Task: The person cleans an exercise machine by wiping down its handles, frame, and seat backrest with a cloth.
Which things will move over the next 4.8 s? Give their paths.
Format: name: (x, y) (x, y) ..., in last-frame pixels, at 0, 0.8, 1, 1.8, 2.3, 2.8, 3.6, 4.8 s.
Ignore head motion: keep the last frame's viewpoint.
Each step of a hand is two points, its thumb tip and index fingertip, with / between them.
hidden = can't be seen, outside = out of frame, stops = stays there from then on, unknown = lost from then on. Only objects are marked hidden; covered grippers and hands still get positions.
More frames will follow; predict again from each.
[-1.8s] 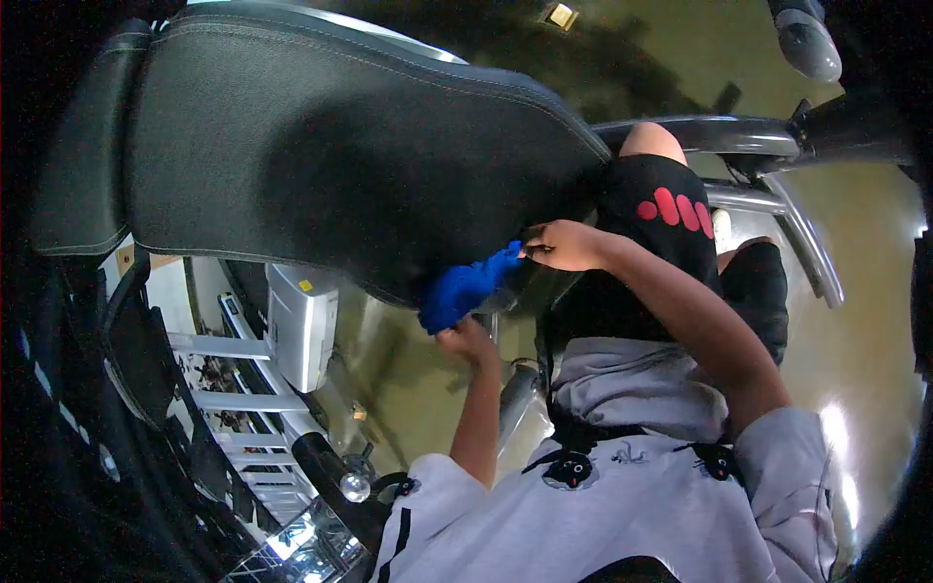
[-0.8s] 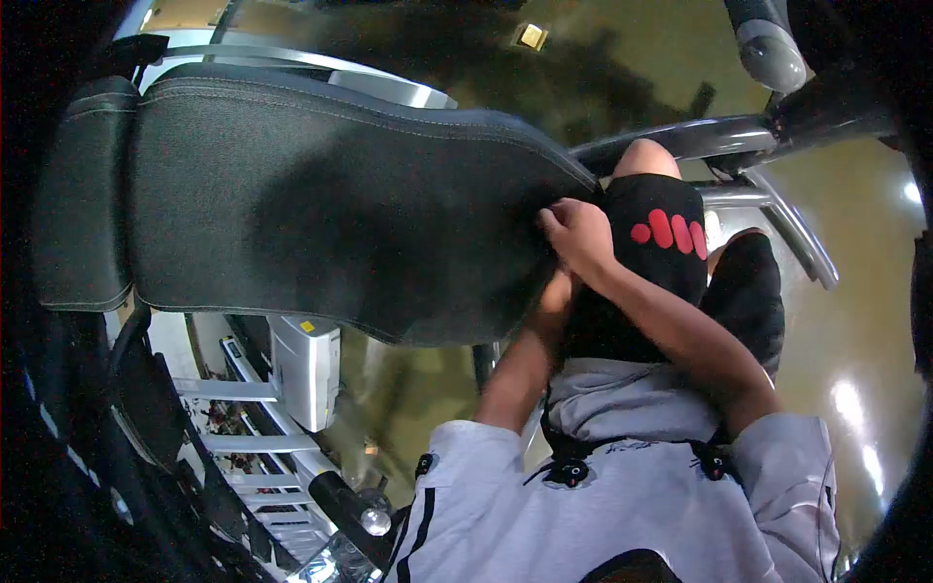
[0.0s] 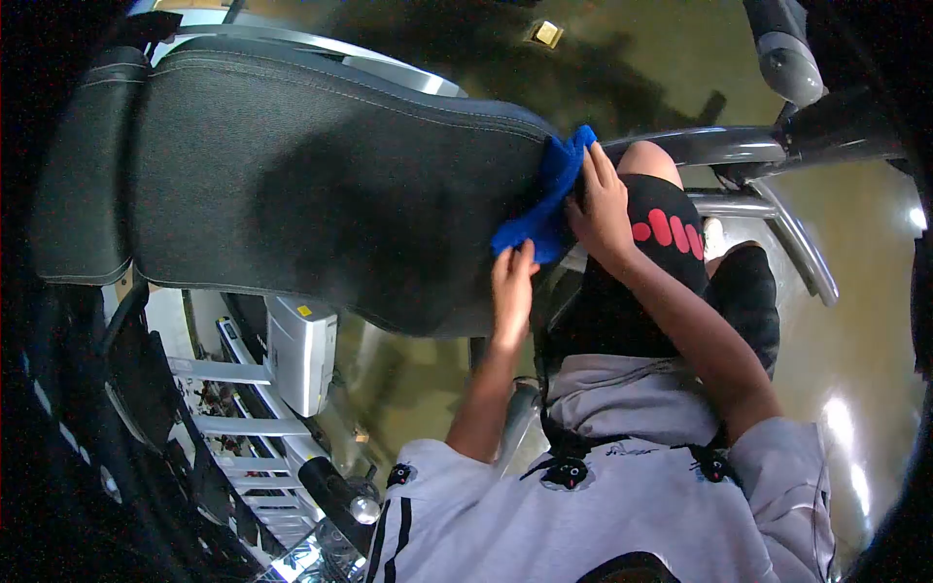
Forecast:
blue cleaning cloth: (551, 201) (449, 207) (376, 243) (515, 258) (413, 196) (588, 174) (521, 157) (449, 298)
left hand: (526, 242)/(520, 238) (402, 233)/(403, 226) (305, 276)/(299, 273) (509, 276)/(502, 258) (392, 177)/(316, 180) (579, 132)/(568, 114) (487, 183)/(488, 161) (421, 287)/(412, 285)
right hand: (579, 193)/(582, 144) (557, 248)/(523, 205) (555, 267)/(507, 236) (554, 259)/(537, 231) (551, 259)/(541, 239) (550, 281)/(555, 273) (555, 255)/(547, 218) (489, 340)/(467, 323)

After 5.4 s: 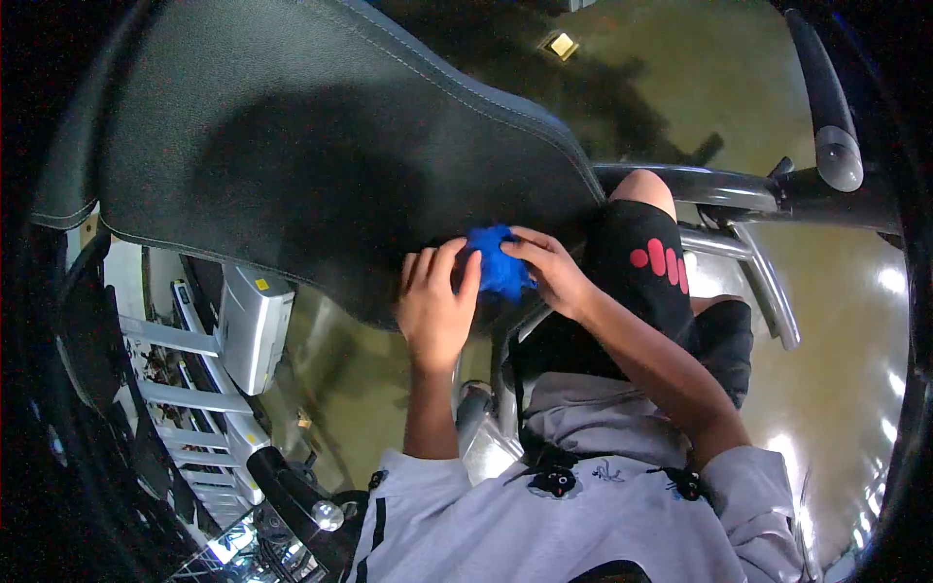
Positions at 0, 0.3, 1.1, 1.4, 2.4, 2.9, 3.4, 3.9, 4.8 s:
blue cleaning cloth: (496, 261) (494, 232) (488, 242) (484, 240) (483, 244) (486, 237) (472, 255) (468, 188) (489, 274)
left hand: (472, 258)/(462, 241) (496, 292)/(503, 275) (423, 258)/(431, 244) (424, 259)/(434, 246) (426, 256)/(437, 243) (427, 256)/(438, 243) (428, 256)/(436, 243) (422, 269)/(431, 254) (468, 286)/(460, 272)
right hand: (504, 250)/(491, 237) (491, 261)/(501, 207) (495, 280)/(491, 230) (493, 281)/(489, 227) (495, 281)/(485, 233) (496, 276)/(488, 226) (494, 286)/(480, 243) (481, 218)/(453, 180) (490, 239)/(454, 229)

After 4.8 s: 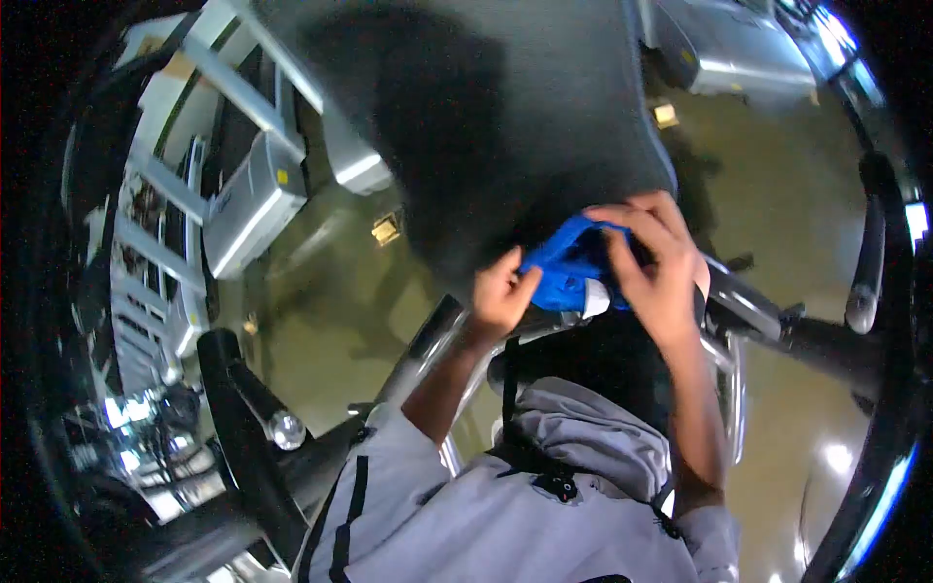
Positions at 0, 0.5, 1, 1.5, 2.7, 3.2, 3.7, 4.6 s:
blue cleaning cloth: (571, 270) (387, 159) (433, 293) (463, 312) (709, 349) (897, 282) (852, 208) (871, 355)
left hand: (530, 271)/(525, 256) (388, 162)/(363, 138) (420, 275)/(418, 247) (442, 283)/(465, 266) (707, 327)/(730, 304) (876, 368)/(907, 355) (893, 350)/(917, 319) (905, 313)/(912, 262)
right hand: (612, 241)/(596, 216) (514, 261)/(492, 237) (521, 282)/(504, 263) (570, 300)/(555, 281) (707, 347)/(684, 314) (859, 307)/(888, 284) (855, 205)/(858, 192) (887, 359)/(877, 343)

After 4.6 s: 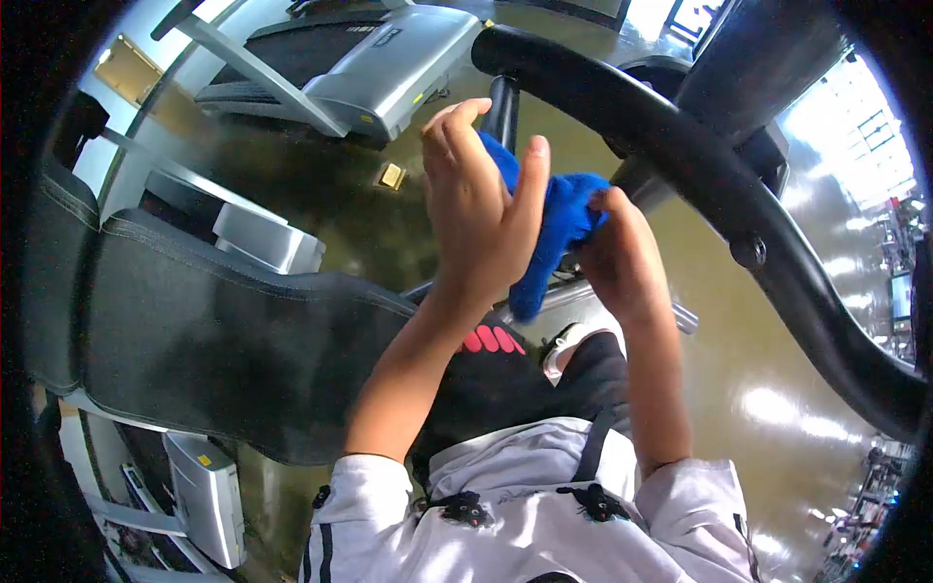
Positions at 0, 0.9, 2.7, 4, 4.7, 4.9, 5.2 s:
blue cleaning cloth: (554, 219) (566, 67) (767, 482) outside outside outside outside
left hand: (536, 145)/(488, 107) (541, 133)/(505, 79) (703, 268)/(695, 267) outside outside outside outside
right hand: (593, 185)/(569, 192) (556, 103)/(546, 58) (770, 501)/(761, 501) outside outside outside unknown

